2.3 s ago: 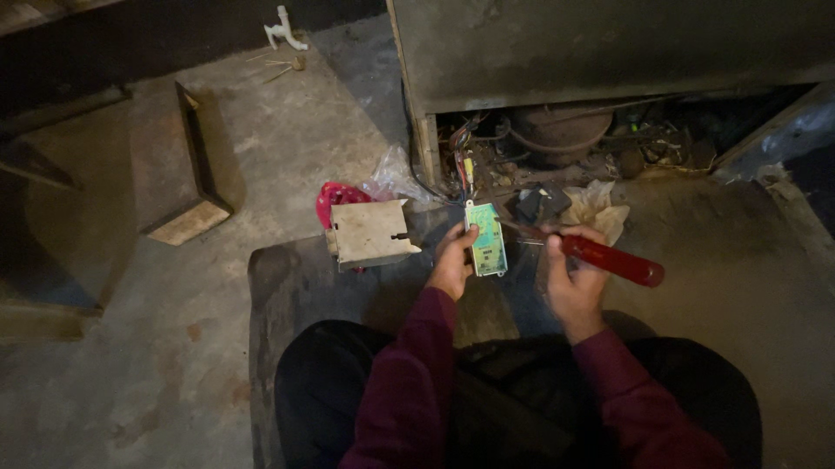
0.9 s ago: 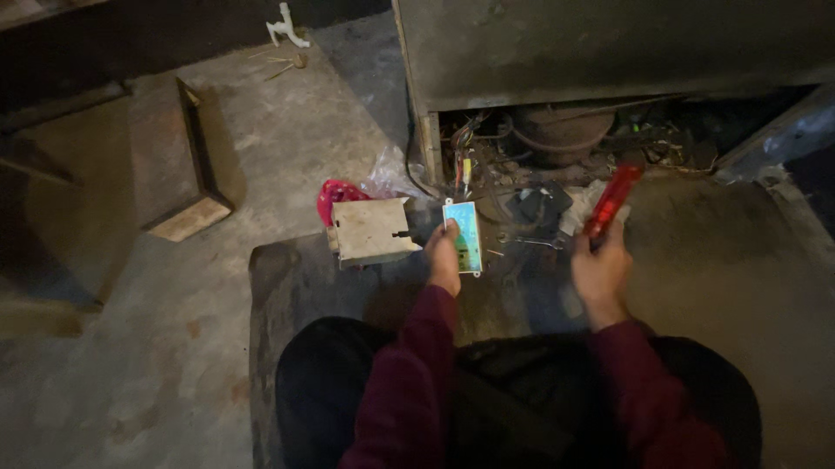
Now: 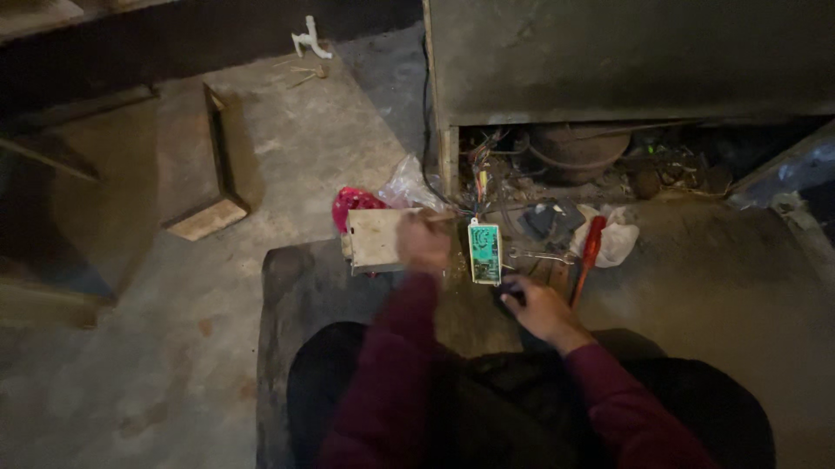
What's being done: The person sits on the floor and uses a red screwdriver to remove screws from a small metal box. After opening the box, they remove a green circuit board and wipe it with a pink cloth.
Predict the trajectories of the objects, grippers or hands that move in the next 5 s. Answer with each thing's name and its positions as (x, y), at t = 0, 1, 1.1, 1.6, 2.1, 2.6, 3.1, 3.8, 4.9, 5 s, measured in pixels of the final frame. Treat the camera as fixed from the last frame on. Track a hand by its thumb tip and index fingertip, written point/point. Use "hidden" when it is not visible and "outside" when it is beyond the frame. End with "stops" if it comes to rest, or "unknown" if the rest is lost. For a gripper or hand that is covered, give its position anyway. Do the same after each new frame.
pink cloth: (352, 203) (379, 185) (388, 168) (513, 305) (517, 293) (511, 280) (510, 251) (517, 286) (508, 273) (519, 271)
clear plastic bag: (410, 185) (422, 188) (423, 187) (356, 235) stops
left hand: (437, 221)/(434, 219) (351, 171)/(345, 158) (359, 161)/(358, 151) (514, 239)/(516, 236) (472, 251)/(464, 243) (494, 250)/(485, 239) (487, 249)/(488, 241) (475, 240)/(480, 238) stops
right hand: (502, 298)/(506, 278) (507, 269)/(509, 255) (508, 266)/(510, 251) (519, 281)/(525, 263) (534, 278)/(531, 256) (497, 290)/(499, 271) (504, 269)/(492, 239) (534, 275)/(525, 267) (514, 273)/(516, 252) (524, 271)/(523, 254)

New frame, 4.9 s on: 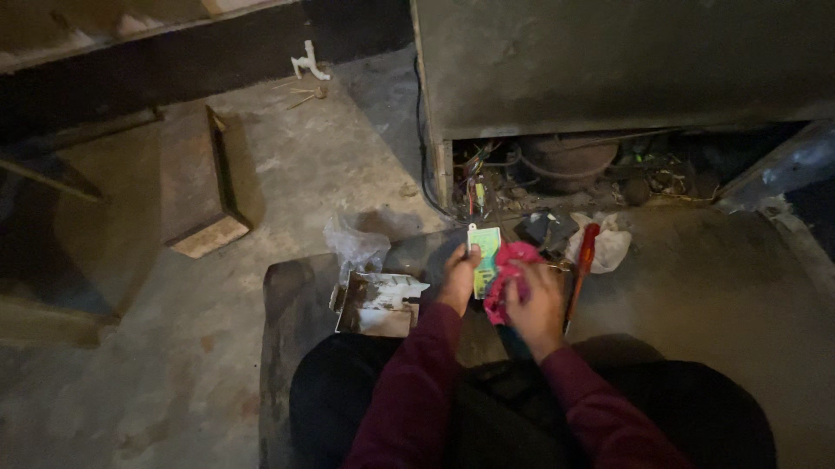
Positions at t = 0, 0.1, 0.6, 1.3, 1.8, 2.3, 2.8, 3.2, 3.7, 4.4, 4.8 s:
right hand: (515, 278)/(516, 257) (524, 276)/(522, 259) (517, 284)/(524, 263) (501, 299)/(502, 286) (505, 295)/(502, 280) (520, 270)/(530, 262) (503, 285)/(514, 274) (499, 287)/(506, 276) (513, 283)/(518, 268) (498, 296)/(493, 279) (493, 300)/(486, 289)

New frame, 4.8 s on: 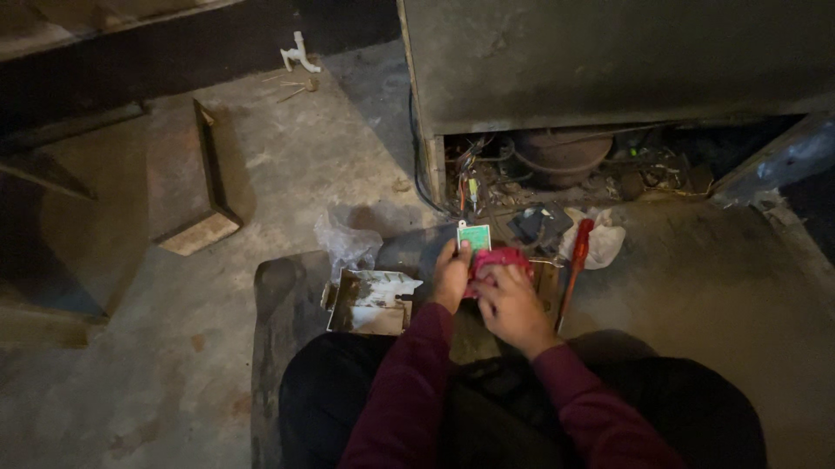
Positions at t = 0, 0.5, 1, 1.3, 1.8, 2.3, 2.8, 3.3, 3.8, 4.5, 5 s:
green circuit board: (475, 251) (480, 257) (478, 265) (481, 269) (482, 261) (483, 258) (481, 256) (484, 264) (475, 258) stops
pink cloth: (498, 264) (497, 268) (499, 256) (507, 252) (502, 260) (496, 275) (494, 271) (500, 285) (483, 296) (449, 292) (444, 287)
small beige box: (372, 302) (372, 302) (372, 302) (372, 302) (372, 302) (372, 302) (372, 302) (372, 302) (372, 302) (396, 296) (417, 302)
clear plastic bag: (346, 241) (346, 241) (346, 241) (346, 241) (346, 241) (346, 241) (346, 241) (346, 241) (380, 214) (338, 235) (338, 235)
left hand: (466, 244)/(469, 247) (470, 245)/(463, 239) (474, 264)/(470, 244) (477, 261)/(473, 247) (478, 257)/(475, 246) (476, 253)/(470, 241) (476, 251)/(474, 240) (479, 257)/(474, 246) (411, 254)/(410, 216) (389, 262)/(387, 256) (445, 260)/(444, 247)
right hand: (482, 300)/(475, 288) (487, 303)/(483, 287) (491, 280)/(488, 263) (505, 270)/(506, 254) (496, 289)/(493, 267) (491, 291)/(487, 286) (483, 299)/(482, 287) (507, 283)/(510, 279) (472, 302)/(472, 285) (444, 299)/(448, 281) (440, 306)/(443, 277)

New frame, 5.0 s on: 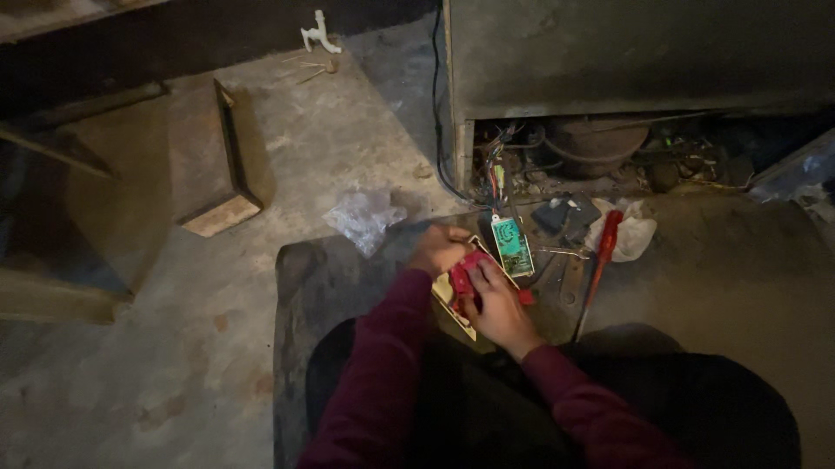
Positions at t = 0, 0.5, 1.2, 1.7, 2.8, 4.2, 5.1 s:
pink cloth: (471, 276) (484, 274) (495, 279) (513, 292) (526, 304) (526, 299) (515, 280)
small beige box: (459, 294) (466, 299) (469, 292) (470, 292) (482, 297) stops
left hand: (471, 248)/(470, 236) (483, 252)/(482, 240) (484, 241)/(488, 231) (485, 255)/(485, 238) (485, 262)/(494, 249) (484, 256)/(489, 240) (493, 260)/(495, 247)
right hand: (467, 296)/(471, 266) (469, 288)/(474, 275) (482, 300)/(476, 276) (488, 300)/(486, 270) (496, 307)/(492, 276) (496, 304)/(496, 270) (498, 296)/(503, 294)

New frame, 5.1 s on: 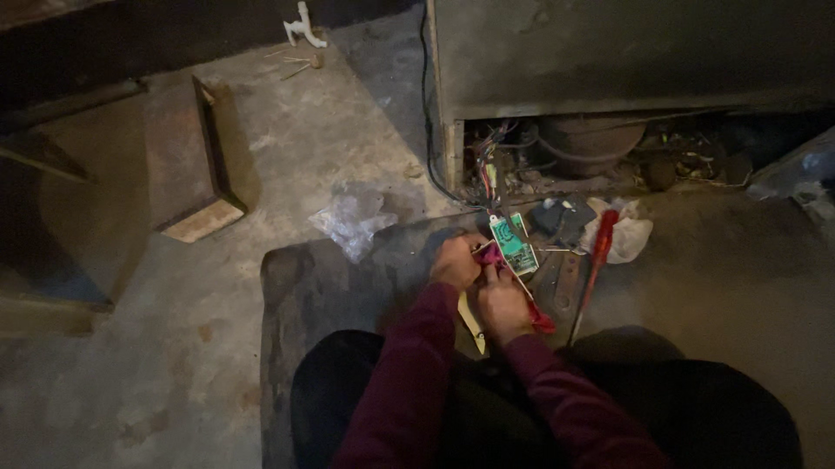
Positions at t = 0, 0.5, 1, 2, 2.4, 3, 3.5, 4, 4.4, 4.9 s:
pink cloth: (508, 278) (514, 288) (502, 270) (503, 271) (493, 267) (500, 278) (490, 260) (526, 252) (508, 265) (522, 255)
small beige box: (478, 300) (480, 294) (479, 296) (487, 297) (483, 297) (487, 293) (483, 295) (482, 288) (468, 279) (465, 265)
left hand: (485, 258)/(487, 245) (483, 262)/(479, 247) (477, 263)/(483, 243) (484, 261)/(486, 247) (482, 268)/(480, 244) (488, 257)/(481, 239) (472, 258)/(481, 240) (464, 260)/(453, 261) (450, 264)/(432, 264) (466, 242)/(441, 204)
right hand: (490, 294)/(496, 292) (494, 311)/(498, 303) (489, 290)/(491, 282) (501, 299)/(501, 298) (494, 297)/(495, 295) (504, 308)/(505, 310) (491, 275)/(491, 269) (537, 269)/(539, 236) (508, 294)/(512, 261) (525, 267)/(531, 243)

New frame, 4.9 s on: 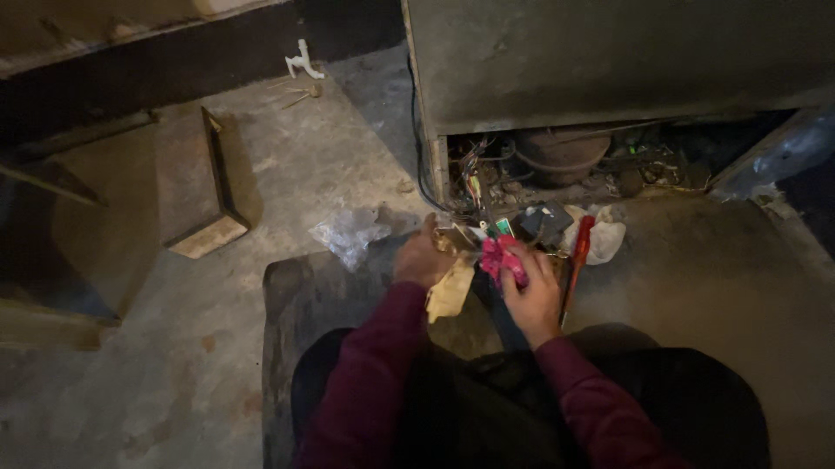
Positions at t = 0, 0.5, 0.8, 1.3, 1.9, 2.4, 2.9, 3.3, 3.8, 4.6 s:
pink cloth: (502, 261) (501, 279) (484, 259) (490, 258) (490, 274) (500, 272) (479, 246) (480, 244) (465, 250) (460, 244)
small beige box: (453, 274) (459, 283) (465, 291) (467, 290) (466, 287) (457, 280) (455, 275) (456, 276) (450, 280) (451, 282)
left hand: (453, 251)/(429, 217) (453, 259)/(435, 230) (459, 261)/(443, 230) (467, 264)/(450, 232) (467, 261)/(450, 229) (473, 277)/(433, 220) (467, 287)/(461, 253) (469, 292)/(463, 255) (445, 278)/(445, 265) (441, 287)/(442, 272)
right hand: (506, 272)/(510, 249) (490, 286)/(496, 273) (477, 283)/(475, 254) (484, 280)/(487, 253) (495, 280)/(496, 264) (505, 273)/(510, 267) (478, 268)/(472, 243) (474, 267)/(480, 246) (470, 272)/(471, 249) (461, 263)/(465, 243)

